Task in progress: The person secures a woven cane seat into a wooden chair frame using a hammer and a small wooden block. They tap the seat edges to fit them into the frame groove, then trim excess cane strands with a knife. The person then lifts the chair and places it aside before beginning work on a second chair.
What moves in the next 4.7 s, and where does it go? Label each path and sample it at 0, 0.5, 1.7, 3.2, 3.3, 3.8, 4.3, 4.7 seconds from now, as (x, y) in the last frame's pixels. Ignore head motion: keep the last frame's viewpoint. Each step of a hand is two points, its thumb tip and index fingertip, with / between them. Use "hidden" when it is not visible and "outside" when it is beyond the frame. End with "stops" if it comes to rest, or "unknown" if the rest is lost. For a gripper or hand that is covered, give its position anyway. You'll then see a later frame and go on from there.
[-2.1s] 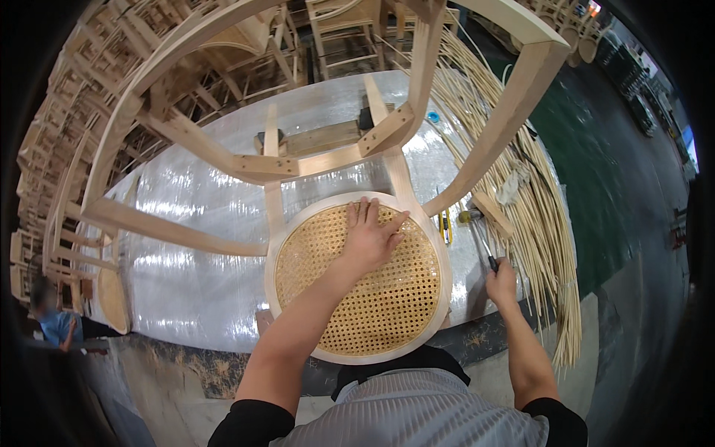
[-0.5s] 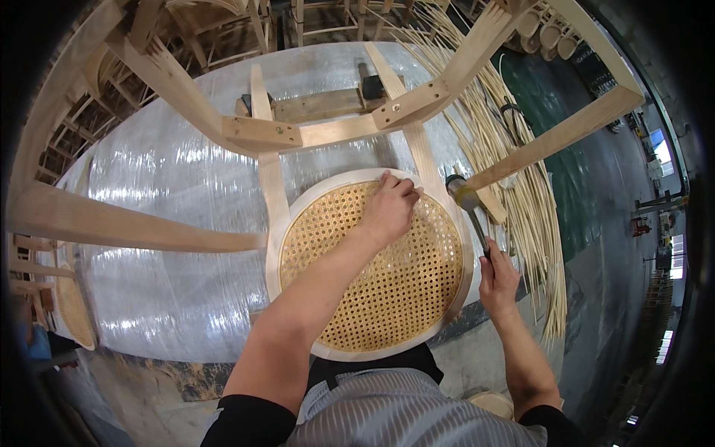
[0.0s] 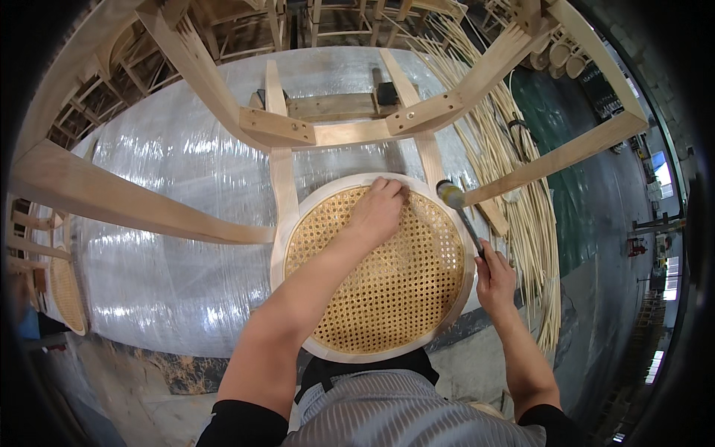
mallet with yellow and black head: (459, 209) (446, 187) (410, 178) (435, 184) (440, 201) (457, 209) (479, 226) (485, 219)
left hand: (398, 206)/(407, 190) (392, 205)/(403, 186) (351, 174)/(347, 178) (367, 183)/(345, 180) stops
right hand: (479, 258)/(481, 237) (469, 242)/(470, 223) (431, 230)/(431, 210) (463, 237)/(463, 217) (465, 241)/(464, 220) (483, 250)/(481, 230) (494, 266)/(496, 246) (498, 272)/(501, 252)

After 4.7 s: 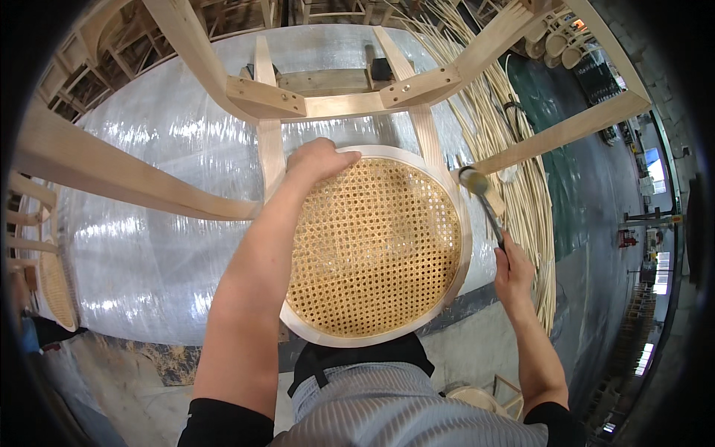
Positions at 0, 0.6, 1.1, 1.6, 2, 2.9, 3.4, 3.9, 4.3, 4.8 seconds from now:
mallet with yellow and black head: (481, 197) (491, 231) (488, 199) (480, 235) (473, 275) (425, 329) (348, 304) (324, 287) (345, 273) (302, 274)
left hand: (360, 156)/(332, 156) (356, 153)/(328, 153) (356, 151)/(328, 152) (355, 151)/(329, 153) (356, 150)/(331, 152) (342, 144)/(332, 132) (247, 258)/(257, 248) (260, 254)/(274, 239) stops
right hand: (495, 252)/(499, 231) (496, 268)/(500, 249) (500, 254)/(507, 236) (497, 287)/(502, 269) (493, 315)/(497, 297) (444, 358)/(444, 343) (380, 351)/(375, 331) (355, 338)/(350, 317) (356, 330)/(351, 311) (349, 323)/(341, 299)

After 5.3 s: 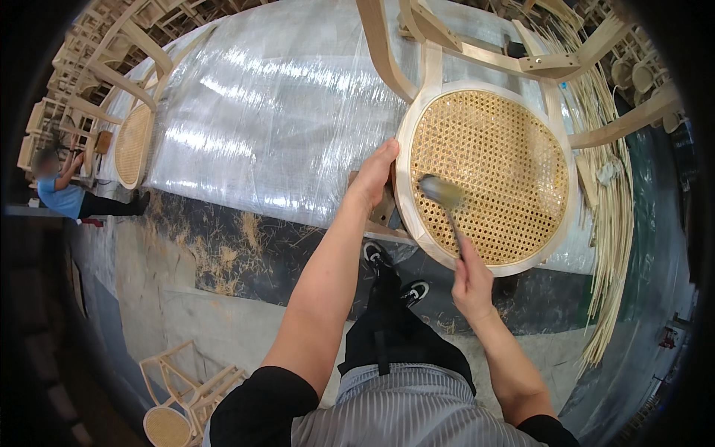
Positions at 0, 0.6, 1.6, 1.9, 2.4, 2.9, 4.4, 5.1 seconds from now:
mallet with yellow and black head: (448, 208) (433, 249) (578, 308) (585, 297) (568, 250) (518, 239) (509, 83) (499, 82)
small wooden block: (587, 182) (587, 182) (583, 177) (595, 180) (443, 57) (460, 74) (453, 84) (447, 86)
left hand: (394, 140)/(403, 138) (394, 140)/(404, 139) (590, 185)/(573, 155) (593, 196)/(583, 159) (466, 79)/(444, 44) (455, 94)/(473, 77) (448, 100)/(465, 87) (442, 103)/(451, 95)
right hand: (459, 260)/(462, 233) (458, 297)/(460, 274) (565, 335)/(563, 338) (576, 325)/(573, 330) (562, 281)/(561, 281) (513, 274)/(513, 272) (528, 145)/(535, 123) (522, 149)/(527, 126)

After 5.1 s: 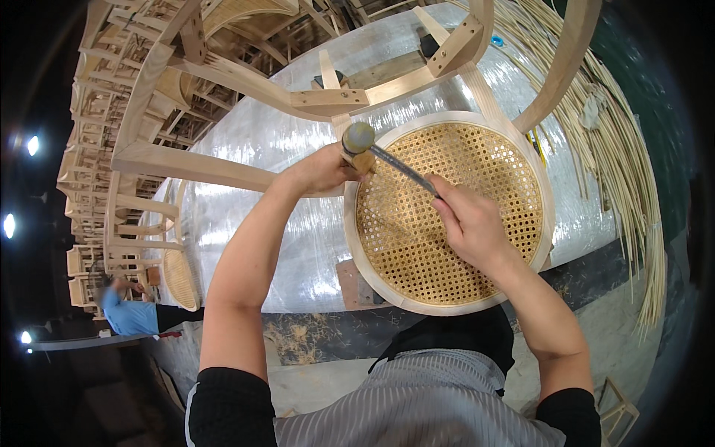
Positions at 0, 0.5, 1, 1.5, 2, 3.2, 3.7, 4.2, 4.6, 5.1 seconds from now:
mallet with yellow and black head: (378, 152) (376, 164) (375, 165) (369, 197) (363, 219) (353, 259) (364, 255) (376, 285) (376, 281) (392, 299)
small wooden block: (361, 160) (350, 177) (348, 184) (349, 198) (341, 221) hidden (352, 254) (353, 273) (366, 273) (367, 275)
left hand: (364, 179)/(372, 162) (355, 196)/(364, 175) (354, 205)/(359, 182) (353, 214)/(359, 200) (353, 229)/(356, 218) (353, 246)/(355, 232) (365, 252)/(367, 242) (367, 264)/(370, 252) (370, 269)/(370, 252) (376, 275)/(373, 257)
right hand: (436, 202)/(430, 175) (430, 217)/(423, 190) (433, 226)/(427, 198) (427, 244)/(420, 217) (421, 270)/(416, 242) (428, 293)/(420, 267) (440, 295)/(431, 269) (448, 306)/(437, 284) (449, 318)/(443, 295) (451, 323)/(443, 302)

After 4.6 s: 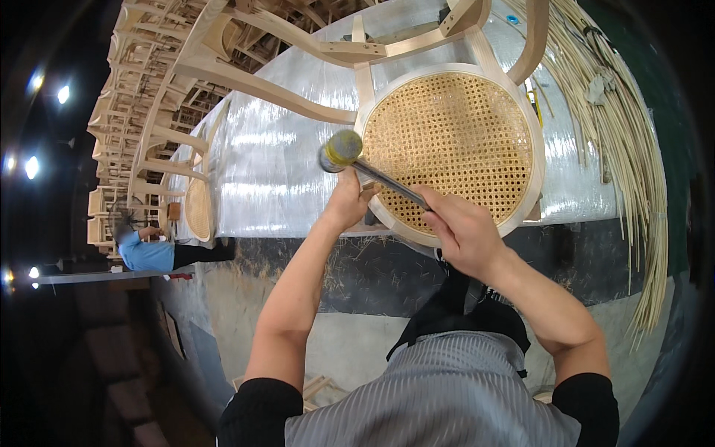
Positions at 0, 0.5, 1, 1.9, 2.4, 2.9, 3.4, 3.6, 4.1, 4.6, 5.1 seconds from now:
mallet with yellow and black head: (362, 165) (374, 186) (394, 206) (417, 227) (420, 247) (425, 217) (446, 254) (462, 249) (475, 254) (485, 238) (507, 232)
small wooden block: (366, 190) (367, 192) hidden hidden hidden (412, 235) (422, 249) (431, 248) (453, 244) (470, 231) (490, 231)
left hand: (371, 187)/(372, 172) (375, 194)/(374, 177) (385, 207)/(376, 180) (402, 220)/(396, 205) (417, 233)/(402, 208) (433, 233)/(407, 216) (437, 242)/(420, 230) (449, 236)/(434, 226) (463, 236)/(437, 229) (491, 225)/(459, 221) (499, 228)/(478, 217)
right hand: (426, 217)/(420, 189) (429, 226)/(420, 199) (446, 239)/(440, 214) (469, 260)/(462, 237) (480, 267)/(470, 243) (502, 244)/(487, 221) (519, 252)/(502, 235) (529, 245)/(512, 228) (549, 248)/(530, 231) (566, 238)/(546, 219) (576, 229)/(557, 213)

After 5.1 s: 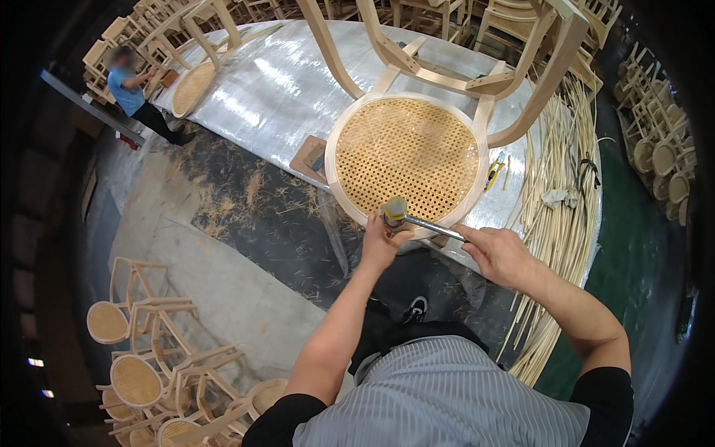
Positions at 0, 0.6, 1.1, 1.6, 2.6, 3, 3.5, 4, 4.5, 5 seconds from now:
mallet with yellow and black head: (412, 219) (431, 216) (431, 185) (473, 174) (486, 223) (495, 186) (471, 128) (479, 132) (472, 156) (480, 161)
small wooden block: (400, 228) (411, 226) (432, 212) (453, 201) (477, 148) (477, 141) (477, 145) (477, 149) (476, 163) (474, 177)
left hand: (408, 230)/(397, 212) (419, 234)/(417, 226) (442, 219)/(439, 213) (457, 210)/(450, 199) (472, 148)/(486, 145) (476, 147)/(489, 146) (482, 170)/(496, 172) (480, 158)/(494, 157) (477, 168)/(491, 168) (467, 170)/(484, 176)
right hand: (468, 249)/(458, 228) (485, 243)/(472, 218) (501, 228)/(490, 202) (529, 214)/(521, 191) (463, 273)/(472, 262) (454, 240)/(475, 223) (469, 199)/(486, 169) (471, 199)/(487, 176) (468, 216)/(484, 187) (460, 218)/(477, 190)

